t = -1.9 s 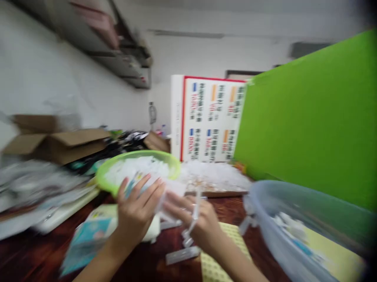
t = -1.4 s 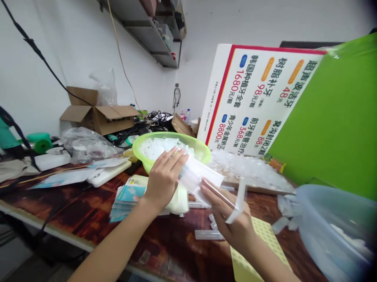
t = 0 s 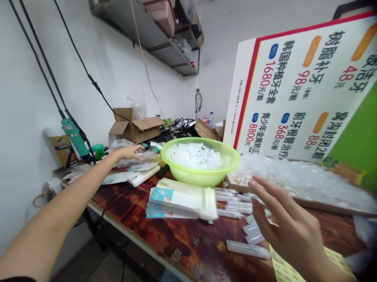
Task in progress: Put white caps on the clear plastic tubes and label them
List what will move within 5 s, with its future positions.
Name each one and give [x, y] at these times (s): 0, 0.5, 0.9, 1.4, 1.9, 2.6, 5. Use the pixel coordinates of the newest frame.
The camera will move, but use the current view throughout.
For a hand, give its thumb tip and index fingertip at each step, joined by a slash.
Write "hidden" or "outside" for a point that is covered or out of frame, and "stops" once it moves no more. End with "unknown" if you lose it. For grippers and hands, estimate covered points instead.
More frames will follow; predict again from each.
clear bag with teal and white card: [180, 198] [180, 198] [180, 198] [192, 197] [192, 199] [190, 202] [211, 142]
left hand: [145, 156]/[145, 149] [149, 168]/[149, 159] [180, 217]/[190, 197] [174, 207]/[184, 198] [173, 212]/[182, 204] [177, 215]/[183, 206] [190, 155]/[191, 140]
right hand: [257, 201]/[250, 184] [253, 199]/[249, 202] [227, 216]/[218, 205] [234, 216]/[223, 209] [239, 213]/[233, 207] [264, 191]/[252, 178] [289, 197]/[283, 194]

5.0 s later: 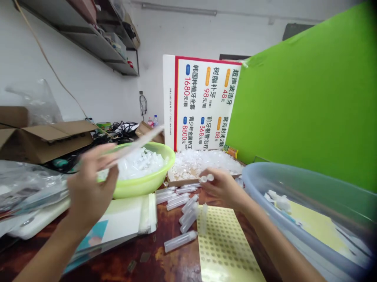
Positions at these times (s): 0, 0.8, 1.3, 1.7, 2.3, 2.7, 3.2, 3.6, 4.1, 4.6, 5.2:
clear bag with teal and white card: [127, 150] [155, 181] [151, 185] [153, 180] [154, 182] [149, 177] [147, 181] [150, 182] [154, 181] [154, 186] [150, 180]
bunch of clear plastic tubes: [207, 179] [191, 185] [174, 201] [168, 196] [170, 192] [158, 181] hidden hidden hidden hidden hidden
left hand: [113, 168]/[111, 150] [146, 180]/[157, 175] [156, 188]/[161, 175] [157, 187]/[163, 175] [157, 189]/[165, 179] [148, 184]/[156, 172] [150, 189]/[160, 176] [148, 184]/[153, 171] [151, 189]/[159, 177] [141, 180]/[151, 172] [140, 184]/[150, 172]
right hand: [203, 181]/[200, 180] [181, 187]/[184, 178] [163, 205]/[161, 199] [175, 193]/[166, 191] [196, 179]/[179, 183] [164, 218]/[160, 207] [166, 208]/[159, 191] [161, 211]/[154, 196] [155, 213]/[144, 196] [160, 209]/[146, 196] [160, 213]/[143, 195]

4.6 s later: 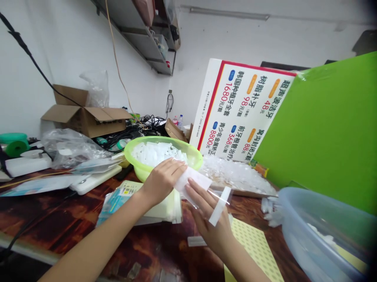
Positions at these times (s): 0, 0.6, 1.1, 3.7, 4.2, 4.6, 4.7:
clear bag with teal and white card: [190, 182] [189, 175] [114, 125] hidden hidden hidden hidden
clear bag with teal and white card: [139, 204] [139, 204] [139, 204] hidden hidden [193, 180] [192, 180]
left hand: [178, 173]/[186, 168] [181, 176]/[190, 168] [116, 131]/[113, 121] unknown
right hand: [193, 204]/[184, 188] [192, 208]/[183, 187] [212, 193]/[210, 174] [237, 194]/[241, 190] [254, 197]/[261, 197] unknown

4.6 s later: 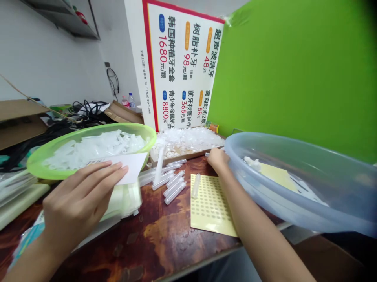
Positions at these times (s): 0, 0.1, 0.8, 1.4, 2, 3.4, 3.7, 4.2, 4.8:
clear bag with teal and white card: [118, 170] [119, 170] [97, 165] [98, 166] [95, 167] [95, 168] [96, 167] [102, 167] [104, 170]
bunch of clear plastic tubes: hidden [207, 156] [180, 158] [182, 160] [184, 160] [205, 151] [196, 146] [166, 173] [167, 170]
left hand: [112, 183]/[131, 169] [112, 182]/[130, 170] [93, 181]/[107, 159] [95, 180]/[113, 160] [94, 179]/[111, 159] [93, 176]/[108, 158] [94, 177]/[108, 157] [98, 177]/[112, 158] [102, 179]/[118, 163]

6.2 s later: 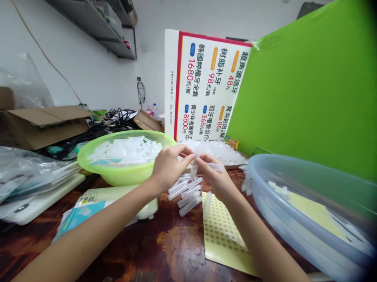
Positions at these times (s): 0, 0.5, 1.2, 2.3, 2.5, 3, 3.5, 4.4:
bunch of clear plastic tubes: [203, 167] [212, 162] [211, 169] [201, 181] [198, 175] [182, 179] [184, 179] [188, 183]
left hand: [194, 155]/[195, 157] [195, 158]/[193, 162] [193, 177]/[191, 179] [174, 172]/[172, 176] [170, 169]/[170, 173] [171, 167]/[169, 171] [171, 167]/[171, 169] [165, 175]/[170, 177]
right hand: [197, 160]/[195, 161] [207, 152]/[208, 154] [203, 165]/[208, 164] [199, 184]/[195, 181] [197, 179]/[193, 175] [174, 184]/[174, 179] [175, 183]/[176, 181] [175, 185]/[177, 185]

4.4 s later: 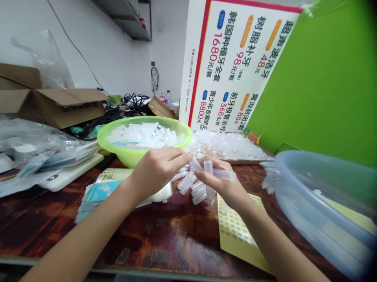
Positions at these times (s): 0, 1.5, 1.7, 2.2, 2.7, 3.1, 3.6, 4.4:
bunch of clear plastic tubes: [210, 172] [223, 173] [222, 171] [218, 180] [220, 185] [221, 189] [220, 189] [217, 183]
left hand: [185, 161]/[189, 164] [196, 163]/[209, 157] [201, 161]/[207, 156] [210, 172]/[200, 162] [210, 174]/[200, 171] [208, 178]/[202, 175] [213, 176]/[195, 171] [214, 177]/[199, 169]
right hand: [195, 172]/[196, 172] [202, 172]/[209, 172] [200, 171]/[204, 170] [203, 173]/[200, 168] [205, 175]/[200, 173] [205, 176]/[202, 174] [202, 178]/[199, 176] [203, 174]/[198, 171]

